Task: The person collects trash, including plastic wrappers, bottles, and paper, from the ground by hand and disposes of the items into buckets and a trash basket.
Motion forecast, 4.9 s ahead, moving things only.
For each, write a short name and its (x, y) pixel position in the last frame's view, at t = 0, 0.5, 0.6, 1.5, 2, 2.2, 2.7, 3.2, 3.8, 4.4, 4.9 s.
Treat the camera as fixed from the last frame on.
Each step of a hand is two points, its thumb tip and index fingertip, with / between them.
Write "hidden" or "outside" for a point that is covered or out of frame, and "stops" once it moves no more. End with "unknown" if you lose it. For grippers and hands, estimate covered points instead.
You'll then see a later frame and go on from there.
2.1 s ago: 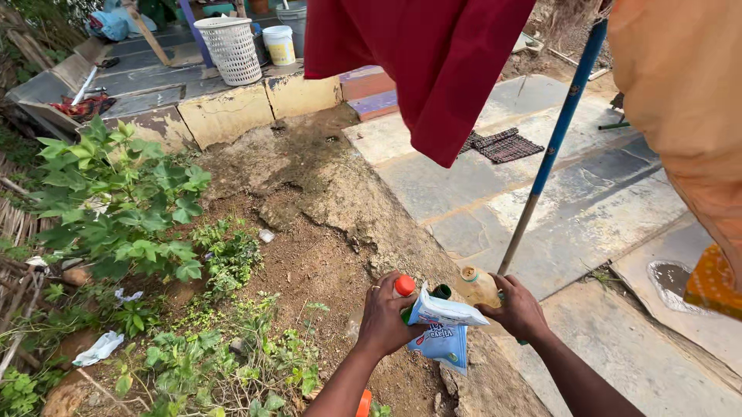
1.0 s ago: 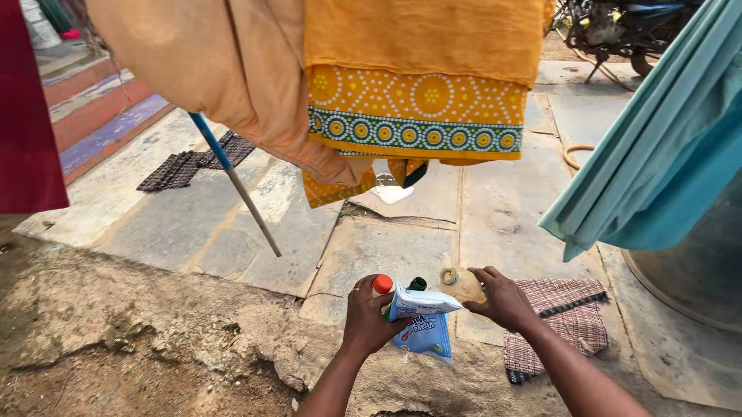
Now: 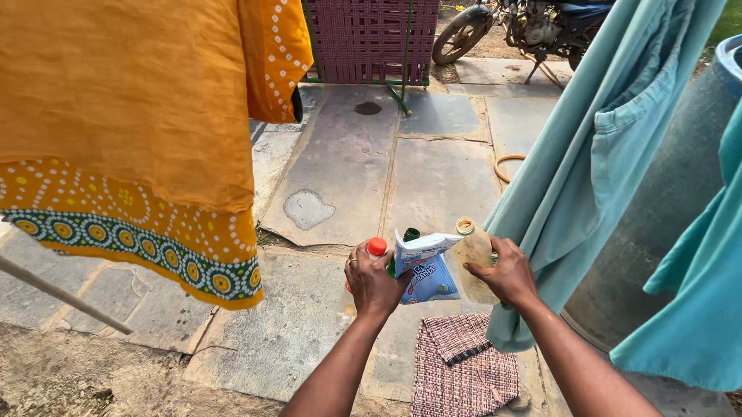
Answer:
dirty beige plastic bottle: (473, 257) (434, 199) (429, 192) (414, 134) (357, 99) (321, 91) (225, 80) (144, 73) (59, 78) outside outside
green bottle: (408, 240) (389, 191) (385, 184) (366, 119) (307, 84) (262, 75) (145, 77) (65, 71) outside outside outside
clear bottle with orange cap: (373, 254) (364, 204) (362, 197) (351, 133) (294, 101) (248, 92) (130, 97) (51, 90) outside outside outside
blue and white detergent wrapper: (425, 268) (405, 209) (401, 201) (384, 131) (327, 96) (282, 87) (172, 90) (98, 83) (8, 84) outside outside
left hand: (411, 274)/(392, 253) (395, 215)/(379, 203) (393, 206)/(377, 195) (378, 135)/(362, 134) (322, 100)/(305, 102) (277, 92)/(259, 90) (166, 95)/(148, 98) (92, 88)/(69, 89) (1, 89)/outside outside outside
right hand: (466, 267)/(481, 239) (426, 208)/(442, 196) (421, 202)/(437, 189) (411, 138)/(419, 132) (355, 102)/(362, 96) (318, 91)/(325, 84) (220, 80)/(226, 70) (141, 73)/(145, 64) (55, 76)/(60, 70) outside outside

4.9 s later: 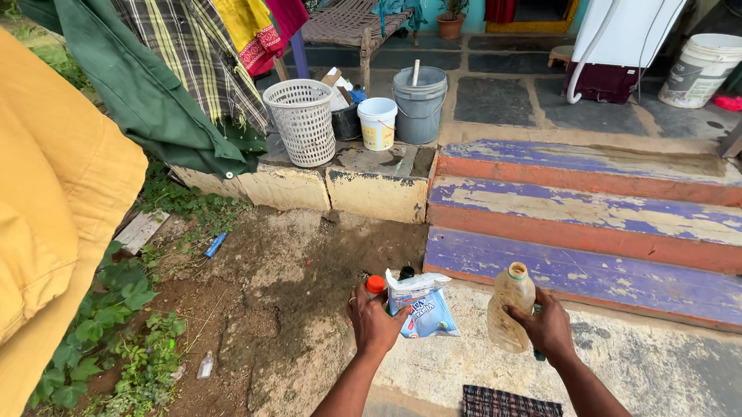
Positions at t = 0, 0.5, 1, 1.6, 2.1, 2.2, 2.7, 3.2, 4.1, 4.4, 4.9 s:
dirty beige plastic bottle: (511, 306) (462, 203) (441, 149) (435, 97) (415, 72) (413, 67) (421, 39) (428, 50) (406, 70) stops
green bottle: (406, 275) (382, 195) (372, 144) (382, 94) (369, 70) (367, 67) (370, 67) (372, 66) (396, 68) (404, 68) (423, 73)
clear bottle with orange cap: (376, 288) (357, 200) (352, 144) (367, 90) (356, 65) (354, 62) (356, 59) (359, 61) (372, 59) (378, 61) (389, 64)
blue and white detergent wrapper: (422, 305) (396, 216) (384, 161) (393, 107) (380, 82) (378, 78) (377, 74) (380, 76) (392, 76) (407, 76) (405, 77)
left hand: (409, 309)/(388, 297) (385, 222)/(373, 216) (375, 165)/(363, 163) (385, 110)/(374, 108) (374, 84)/(366, 81) (371, 81)/(363, 79) (372, 77)/(366, 73) (375, 78)/(368, 76) (389, 77)/(384, 72) (403, 75)/(397, 71) (398, 78)/(397, 76)
right hand: (507, 310)/(525, 293) (462, 216)/(478, 202) (442, 165)/(457, 154) (436, 112)/(447, 106) (417, 87)/(427, 79) (416, 83)/(426, 77) (426, 54)/(436, 52) (433, 71)/(442, 58) (420, 78)/(420, 72) (410, 78)/(408, 74) (423, 74)/(428, 72)

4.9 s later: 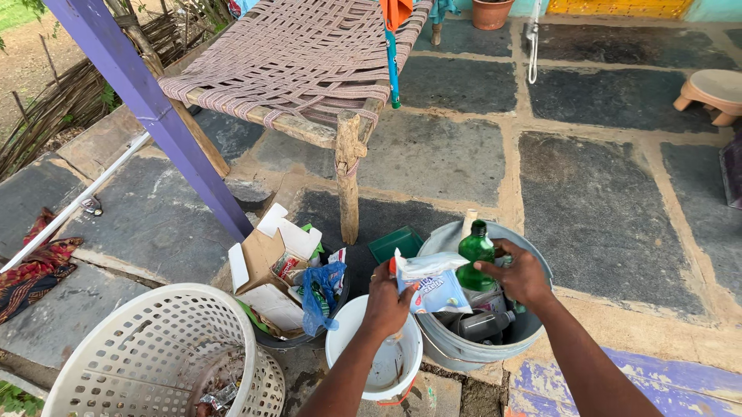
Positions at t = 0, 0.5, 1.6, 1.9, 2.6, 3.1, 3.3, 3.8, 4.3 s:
clear bottle with orange cap: (393, 270) (386, 324) (490, 241) (497, 272) (499, 259) (478, 283) stops
blue and white detergent wrapper: (432, 284) (397, 274) (403, 263) (375, 273) (363, 288) (354, 311) (344, 313) (362, 241) (338, 273)
white perforated plastic basket: (162, 361) (162, 361) (162, 361) (162, 361) (162, 361) (162, 361) (162, 361) (181, 385) (173, 390)
left hand: (416, 286)/(413, 273) (382, 280)/(376, 268) (393, 270)/(395, 266) (366, 281)/(367, 275) (353, 297)/(352, 290) (345, 316)/(341, 312) (334, 322)/(331, 316) (270, 337)/(262, 321) (274, 346)/(265, 315)
right hand: (477, 271)/(486, 251) (490, 267)/(503, 250) (474, 267)/(505, 244) (507, 267)/(524, 251) (487, 268)/(502, 254) (372, 304)/(364, 284) (355, 311)/(350, 297) (374, 257)/(381, 247) (355, 277)/(357, 266)

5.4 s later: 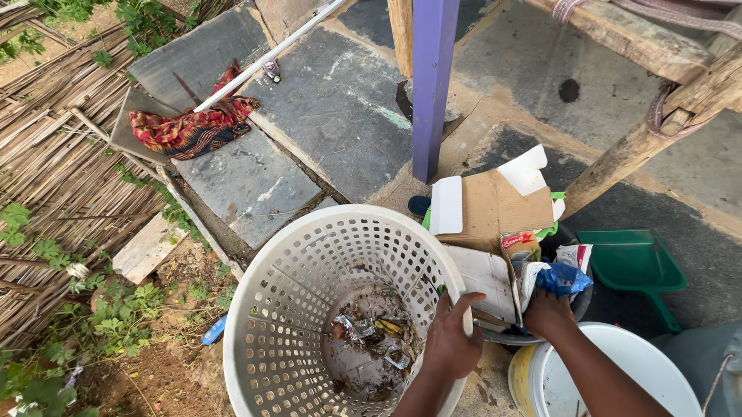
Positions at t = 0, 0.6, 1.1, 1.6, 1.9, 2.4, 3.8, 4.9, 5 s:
blue and white detergent wrapper: (539, 278) (574, 267) (574, 267) (574, 267) (574, 267) (574, 267) (520, 283) (556, 256) (556, 256)
torn brown and white cardboard box: (489, 229) (491, 231) (531, 223) (610, 185) (522, 193) (376, 347) stops
white perforated plastic basket: (345, 319) (347, 330) (335, 333) (336, 338) (334, 329) (336, 324) (348, 316) (368, 301) (372, 298)
left hand: (476, 332)/(481, 293) (478, 335)/(483, 296) (469, 338)/(474, 301) (470, 338)/(474, 304) (462, 327)/(465, 306) (481, 328)/(471, 300) (474, 337)/(443, 288) (451, 364)/(443, 318) (453, 371)/(442, 323)
right hand: (529, 315)/(533, 299) (485, 281)/(488, 247) (553, 249)/(570, 242) (634, 243)/(654, 250) (544, 285)/(549, 282) (407, 367)/(391, 349) (488, 328)/(494, 291) (542, 330)/(540, 304) (553, 334)/(552, 310)

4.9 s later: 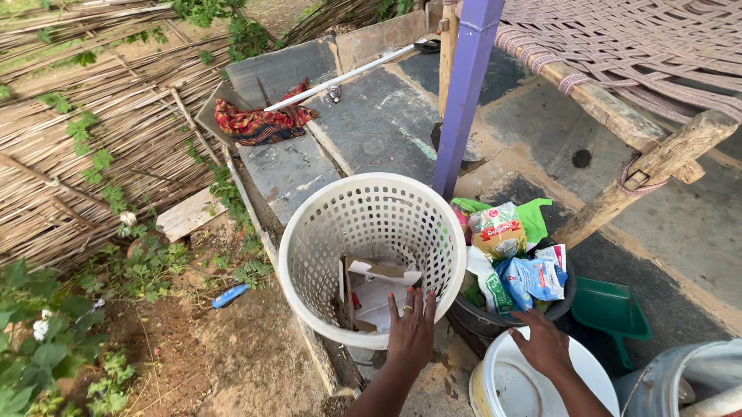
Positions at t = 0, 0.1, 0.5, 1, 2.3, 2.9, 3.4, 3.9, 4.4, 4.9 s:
left hand: (425, 329)/(428, 291) (425, 335)/(425, 295) (416, 354)/(417, 324) (313, 350)/(311, 325) outside outside outside outside outside outside
right hand: (509, 333)/(512, 313) (517, 336)/(521, 319) (529, 326)/(541, 331) (418, 307)/(419, 273) (184, 378)/(157, 358) outside outside outside outside outside

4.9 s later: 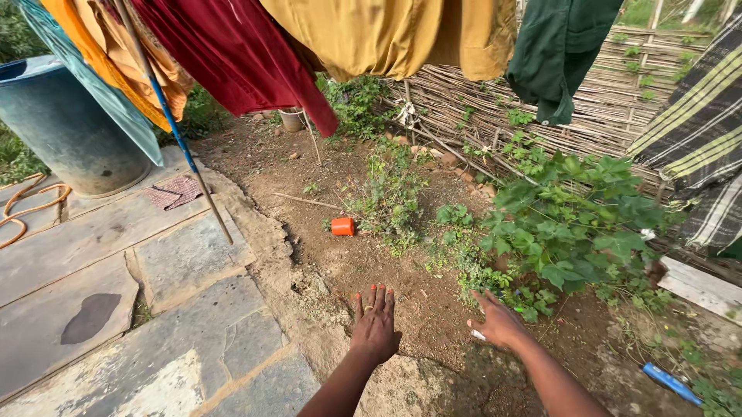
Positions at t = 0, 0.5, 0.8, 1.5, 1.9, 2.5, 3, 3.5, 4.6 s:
left hand: (399, 333)/(388, 288) (385, 284)/(390, 249) (387, 277)/(394, 242) (401, 265)/(406, 235) (415, 263)/(417, 237) (436, 253)/(436, 232) (444, 232)/(450, 213) (445, 189)/(449, 172) (459, 122)/(464, 107)
right hand: (469, 324)/(475, 289) (458, 306)/(475, 279) (452, 306)/(472, 281) (445, 278)/(461, 257) (451, 270)/(466, 251) (462, 264)/(477, 249) (478, 244)/(494, 231) (479, 207)/(492, 195) (498, 146)/(510, 137)

